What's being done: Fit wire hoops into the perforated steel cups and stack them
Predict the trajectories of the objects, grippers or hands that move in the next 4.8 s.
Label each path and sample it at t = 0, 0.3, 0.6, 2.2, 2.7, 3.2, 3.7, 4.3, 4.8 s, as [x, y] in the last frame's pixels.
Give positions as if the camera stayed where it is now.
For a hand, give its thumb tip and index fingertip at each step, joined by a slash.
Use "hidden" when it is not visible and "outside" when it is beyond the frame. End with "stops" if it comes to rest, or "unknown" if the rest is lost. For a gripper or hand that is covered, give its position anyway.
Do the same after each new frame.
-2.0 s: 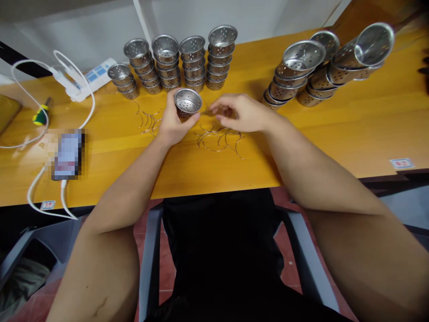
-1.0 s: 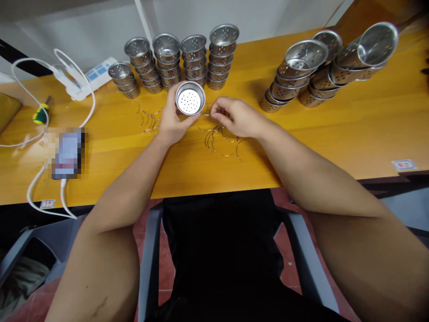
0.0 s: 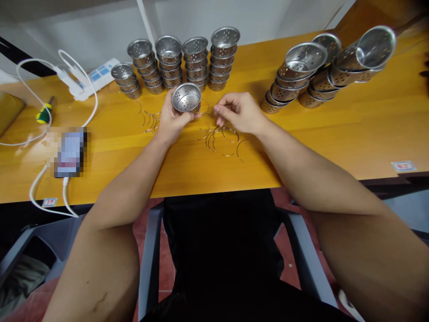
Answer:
tall stack of perforated steel cups: [291, 79] [291, 79] [291, 79] hidden hidden hidden [284, 45] [289, 43] [289, 43]
thin wire hoop: [209, 110] [195, 151] stops
left hand: [192, 110]/[183, 89] [187, 108]/[179, 91] [188, 109]/[179, 90] [195, 120]/[184, 93] stops
right hand: [209, 108]/[215, 115] [206, 132]/[204, 127] [202, 151]/[196, 147] unknown

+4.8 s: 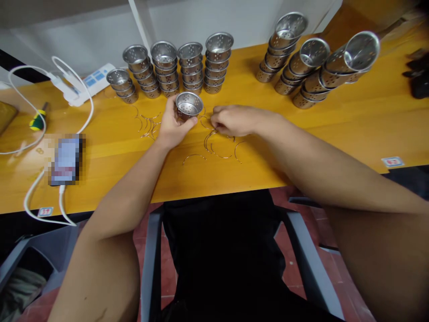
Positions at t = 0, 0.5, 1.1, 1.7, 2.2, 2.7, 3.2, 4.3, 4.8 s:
perforated steel cup: [188, 106] [187, 105] [194, 111] [197, 115] [198, 115] [196, 116] [195, 117] [195, 117] [190, 110]
thin wire hoop: [210, 123] [218, 101] [210, 103] [207, 109] [207, 109] [202, 108] [199, 114] [200, 117] [194, 110]
left hand: [194, 122]/[183, 97] [193, 120]/[180, 95] [198, 132]/[189, 100] [201, 138]/[196, 107] [203, 138]/[198, 107] [205, 127]/[199, 107] [205, 132]/[199, 110] [204, 136]/[200, 108] [198, 128]/[190, 96]
right hand: [218, 128]/[217, 131] [208, 100]/[216, 93] [202, 101]/[206, 105] [200, 108]/[205, 110] [199, 106]/[206, 109] [196, 103]/[203, 109] [199, 118]/[205, 112] [203, 126]/[208, 116] [200, 124]/[197, 111]

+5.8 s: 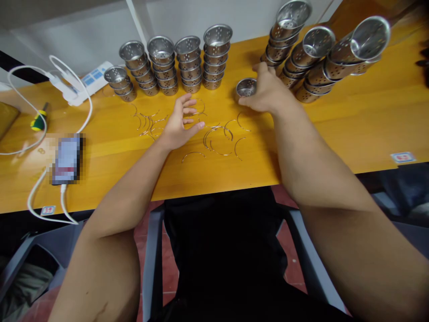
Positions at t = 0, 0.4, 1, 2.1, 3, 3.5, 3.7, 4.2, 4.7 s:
perforated steel cup: hidden hidden hidden hidden hidden [193, 109] [194, 111] [185, 101] [177, 97]
perforated steel cup: [217, 38] [217, 38] [217, 38] [217, 40] [208, 75] [202, 99] [214, 85] [217, 100] [217, 99]
left hand: [200, 127]/[191, 96] [199, 126]/[192, 99] [198, 124]/[194, 101] [198, 125]/[195, 105] [199, 123]/[186, 91] [202, 131]/[197, 99] [199, 128]/[193, 98] [195, 120]/[179, 88] [190, 112]/[170, 85]
right hand: [235, 106]/[244, 72] [235, 107]/[245, 70] [227, 66]/[239, 31] [207, 59]/[221, 31] unknown

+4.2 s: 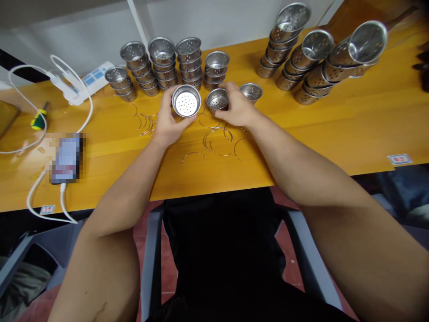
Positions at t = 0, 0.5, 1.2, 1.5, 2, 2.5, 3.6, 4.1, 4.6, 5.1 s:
perforated steel cup: [186, 102] [178, 98] [181, 99] [183, 100] [186, 103] [186, 103] [191, 109] [195, 113] [193, 113] [186, 110]
thin wire hoop: hidden hidden hidden hidden [210, 129] [209, 105] [210, 95] [207, 97] stops
left hand: [195, 120]/[180, 89] [190, 112]/[171, 86] [191, 115]/[174, 88] [193, 115]/[176, 88] [196, 117]/[181, 90] [197, 118]/[182, 91] [194, 130]/[193, 100] [200, 139]/[196, 101] [199, 137]/[194, 101] [194, 123]/[185, 100]
right hand: [213, 114]/[212, 87] [197, 124]/[191, 115] [208, 127]/[202, 126] [206, 127]/[205, 122] [205, 131]/[211, 130] [203, 112]/[207, 110] [210, 83]/[216, 91] [197, 104]/[200, 99] [199, 101]/[208, 100] [197, 98]/[205, 95]

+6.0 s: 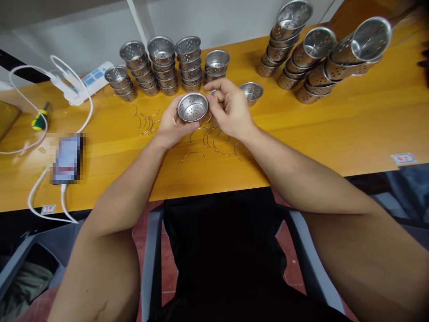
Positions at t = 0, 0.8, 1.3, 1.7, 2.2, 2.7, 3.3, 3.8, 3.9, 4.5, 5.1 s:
perforated steel cup: [192, 108] [195, 113] [196, 116] [197, 117] [192, 117] [194, 119] [192, 115] [188, 109] [193, 111] [252, 84] [252, 85]
thin wire hoop: [206, 97] [203, 105] [199, 111] [199, 113] [196, 116] [195, 118] [193, 115] [189, 109] [193, 109] hidden hidden
left hand: [198, 132]/[191, 97] [202, 135]/[195, 102] [207, 138]/[199, 104] [211, 135]/[200, 107] [206, 130]/[201, 112] [209, 135]/[199, 113] [206, 130]/[196, 106] [202, 124]/[190, 97] [205, 127]/[192, 97] [199, 123]/[192, 95] [197, 121]/[190, 95]
right hand: [197, 97]/[204, 94] [197, 102]/[199, 104] [196, 103]/[197, 106] [194, 102]/[196, 106] [197, 125]/[203, 118] [192, 123]/[204, 116] [193, 119]/[199, 108] [189, 129]/[190, 113] [188, 132]/[189, 103] [244, 94]/[250, 67] [238, 79]/[231, 66]

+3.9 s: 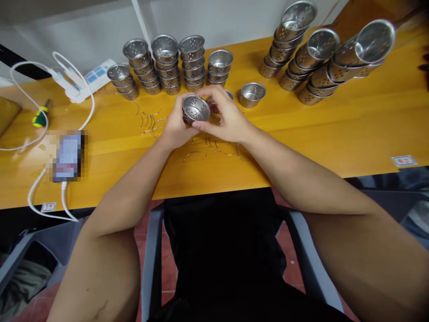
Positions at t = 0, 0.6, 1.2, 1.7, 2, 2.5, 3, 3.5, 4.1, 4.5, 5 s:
perforated steel cup: [196, 110] [255, 84] stops
perforated steel cup: [227, 98] [227, 98] [227, 98] [205, 97] [190, 105] [189, 106] [194, 108] [192, 104] stops
left hand: [207, 127]/[195, 96] [202, 122]/[195, 94] [199, 120]/[193, 95] [201, 122]/[191, 93] [200, 121]/[188, 91] [201, 118]/[188, 92] [202, 122]/[189, 95] [200, 121]/[187, 91] [200, 119]/[186, 91] [198, 119]/[186, 90] [196, 121]/[183, 90]
right hand: [191, 131]/[192, 102] [247, 94]/[253, 67] [241, 79]/[235, 66] [209, 110]/[206, 109] [206, 118]/[199, 103] [216, 124]/[211, 126] [213, 125]/[210, 122] [211, 124]/[208, 120] [210, 118]/[202, 118] [215, 118]/[209, 120] [215, 116]/[209, 115]

